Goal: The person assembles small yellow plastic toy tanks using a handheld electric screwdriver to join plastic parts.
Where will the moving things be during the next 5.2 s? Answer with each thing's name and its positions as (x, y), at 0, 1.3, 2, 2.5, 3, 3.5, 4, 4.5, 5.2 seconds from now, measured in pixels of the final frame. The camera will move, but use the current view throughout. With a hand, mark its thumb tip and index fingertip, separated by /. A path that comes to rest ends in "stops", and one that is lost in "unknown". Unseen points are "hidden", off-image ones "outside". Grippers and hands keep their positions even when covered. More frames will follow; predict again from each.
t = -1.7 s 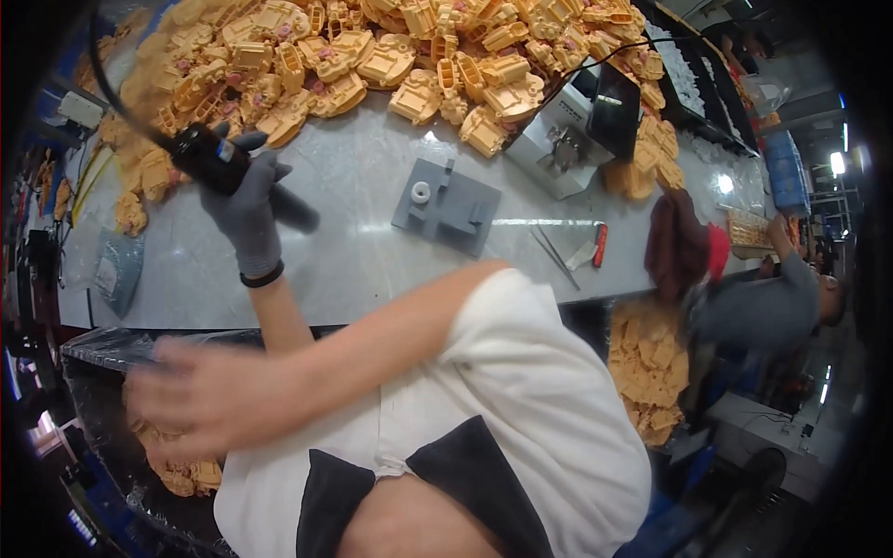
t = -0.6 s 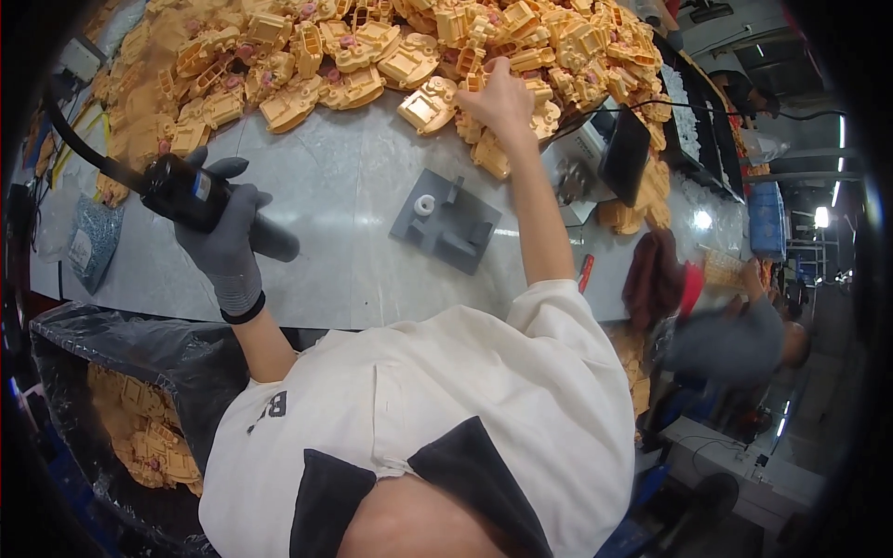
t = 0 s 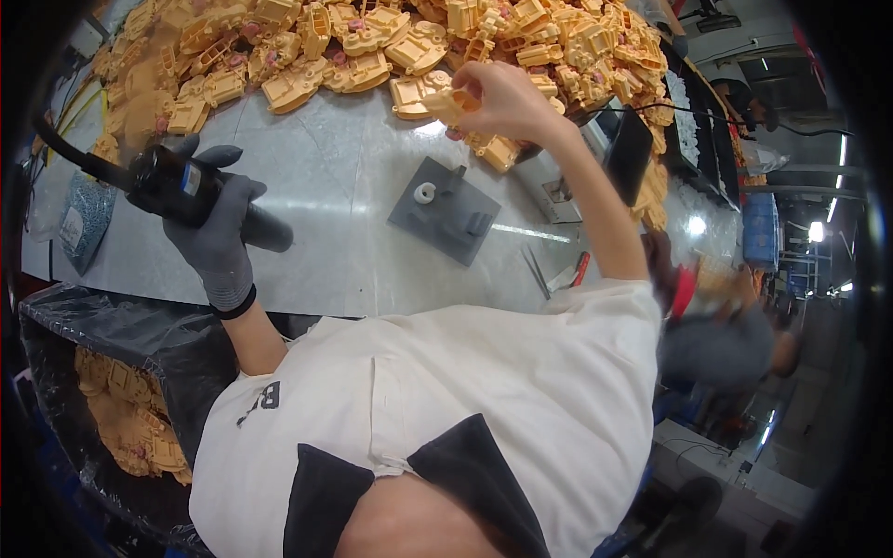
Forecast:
black electric screwdriver: (199, 197) (187, 202) (214, 192) (285, 153) (479, 132) (477, 118) (601, 116) (631, 166) (606, 140)
yellow plastic toy tank part: (455, 105) (344, 294) (456, 202) (449, 207) stops
left hand: (244, 182)/(196, 140) (221, 177)/(175, 142) (247, 173)/(205, 124) (335, 154)/(302, 85) (516, 162)/(511, 91) (528, 135)/(526, 62) (636, 137)/(627, 82) (646, 179)/(658, 146) (642, 149)/(644, 102)
right hand: (462, 117)/(461, 84) (365, 281)/(332, 265) (463, 230)/(481, 178) (486, 241)/(527, 180) (539, 251)/(559, 232) (549, 256)/(564, 241) (538, 270)/(537, 275) (539, 271)/(537, 272) (523, 277)/(537, 272)

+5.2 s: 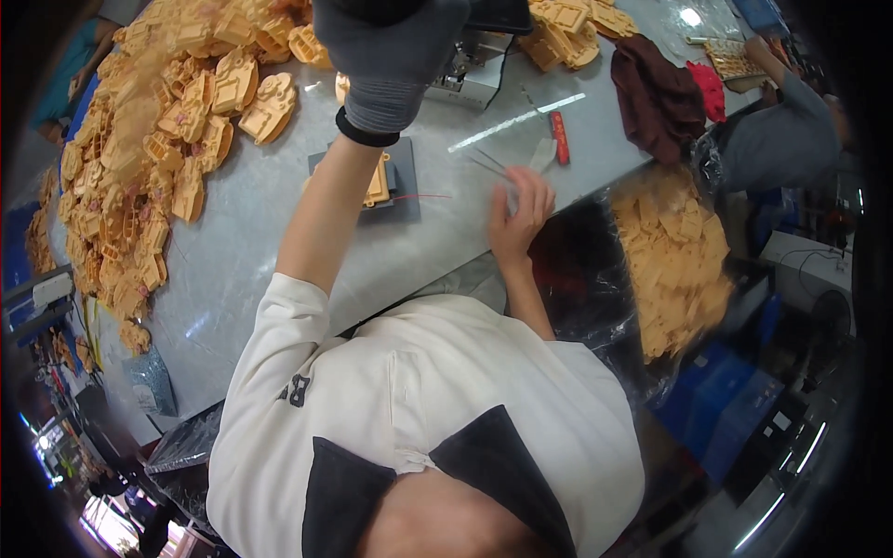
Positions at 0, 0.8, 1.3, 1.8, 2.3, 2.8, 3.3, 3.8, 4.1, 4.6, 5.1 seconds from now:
black electric screwdriver: (380, 8) outside outside outside (350, 3) (167, 169) (150, 218) (148, 230) (153, 228) (162, 202) (224, 109)
left hand: outside outside outside outside outside (111, 155)/(108, 95) (89, 219)/(79, 159) (85, 238)/(70, 181) (95, 235)/(76, 178) (120, 185)/(98, 162) (256, 83)/(205, 55)

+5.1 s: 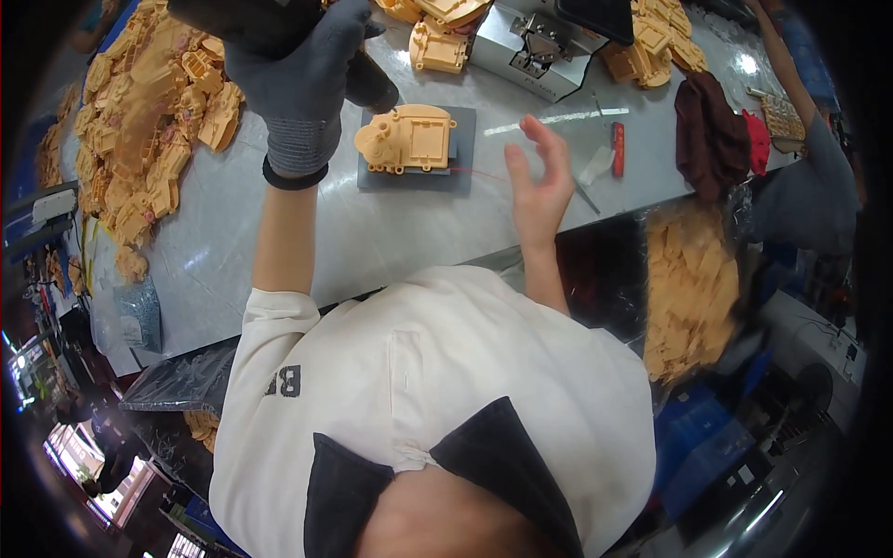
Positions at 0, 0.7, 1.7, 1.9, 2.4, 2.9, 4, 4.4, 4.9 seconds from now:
black electric screwdriver: (293, 31) (313, 30) (269, 83) outside outside outside (330, 41) (218, 214) (200, 275)
left hand: (340, 9)/outside (362, 21)/outside (284, 50)/(290, 24) outside outside outside outside (138, 227)/(106, 151) (138, 310)/(103, 229)

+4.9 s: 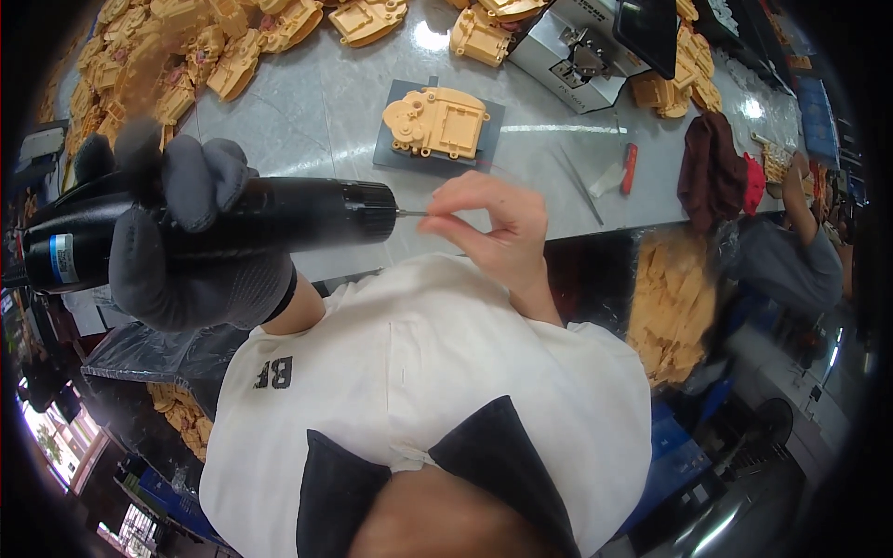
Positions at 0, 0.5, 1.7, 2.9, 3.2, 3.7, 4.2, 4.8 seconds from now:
black electric screwdriver: (216, 223) (220, 204) (229, 211) (225, 229) (206, 176) (293, 95) (286, 122) (248, 171)
left hand: (129, 258)/(101, 145) (138, 220)/(111, 110) (142, 256)/(110, 146) (130, 286)/(89, 179) (187, 172)/(135, 94) (375, 83)/(304, 12) (357, 96)/(287, 23) (272, 150)/(200, 73)
right hand: (421, 224)/(436, 214) (418, 223)/(437, 213) (427, 225)/(448, 210) (423, 230)/(441, 194) (469, 196)/(504, 138) (534, 177)/(548, 150) (533, 177)/(539, 155) (401, 176)/(406, 162)

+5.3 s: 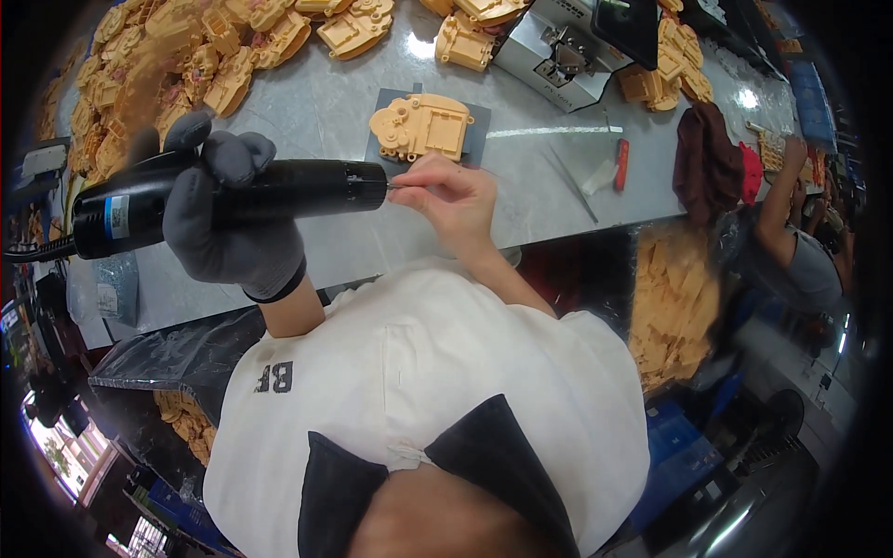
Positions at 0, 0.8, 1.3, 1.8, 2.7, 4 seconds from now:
black electric screwdriver: (230, 198) (259, 144) (293, 120) (268, 150) (228, 155) (238, 33)
yellow plastic toy tank part: (420, 127) (420, 127) (420, 127) (414, 152) (374, 155) (409, 139)
gray assembly fixture: (427, 137) (427, 137) (427, 137) (420, 160) (378, 163) (415, 148)
left hand: (179, 199)/(142, 130) (311, 115)/(242, 61) (366, 102)/(295, 45) (317, 113)/(254, 77) (301, 134)/(233, 94) outside
right hand: (390, 201)/(392, 185) (498, 176)/(512, 135) (508, 175)/(510, 142) (437, 195)/(451, 166) (408, 182)/(391, 158) (347, 158)/outside

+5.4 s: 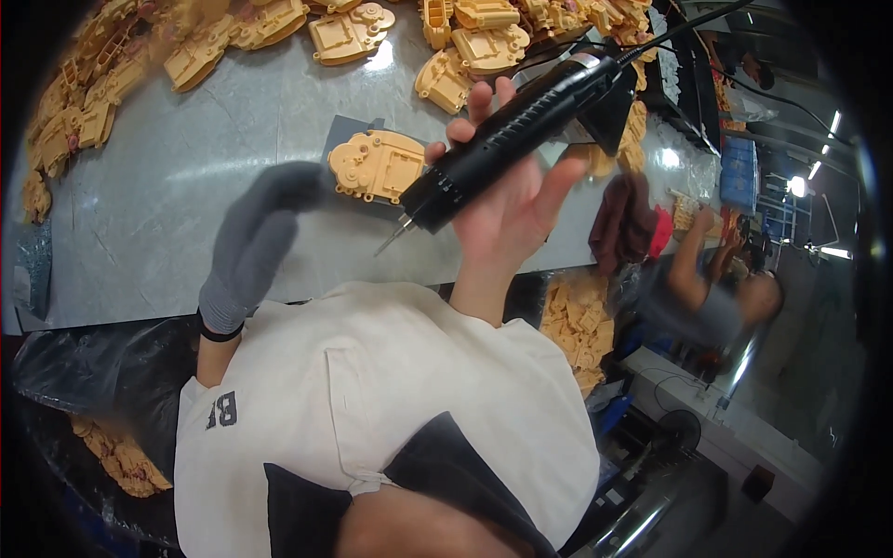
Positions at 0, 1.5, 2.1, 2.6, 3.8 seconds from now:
black electric screwdriver: (505, 144) (437, 152) (407, 139) (406, 148) (428, 154)
small white tissue scrap: hidden (484, 178) (437, 195) (485, 160) (379, 174)
left hand: (295, 212)/(309, 172) (375, 269)/(374, 282) (348, 250)/(345, 264) (359, 251)/(356, 256) (365, 248)/(368, 260)
right hand: (599, 179)/(502, 80) (508, 184)/(497, 177) (461, 184)/(481, 159) (489, 164)/(492, 159) (423, 179)/(392, 167)

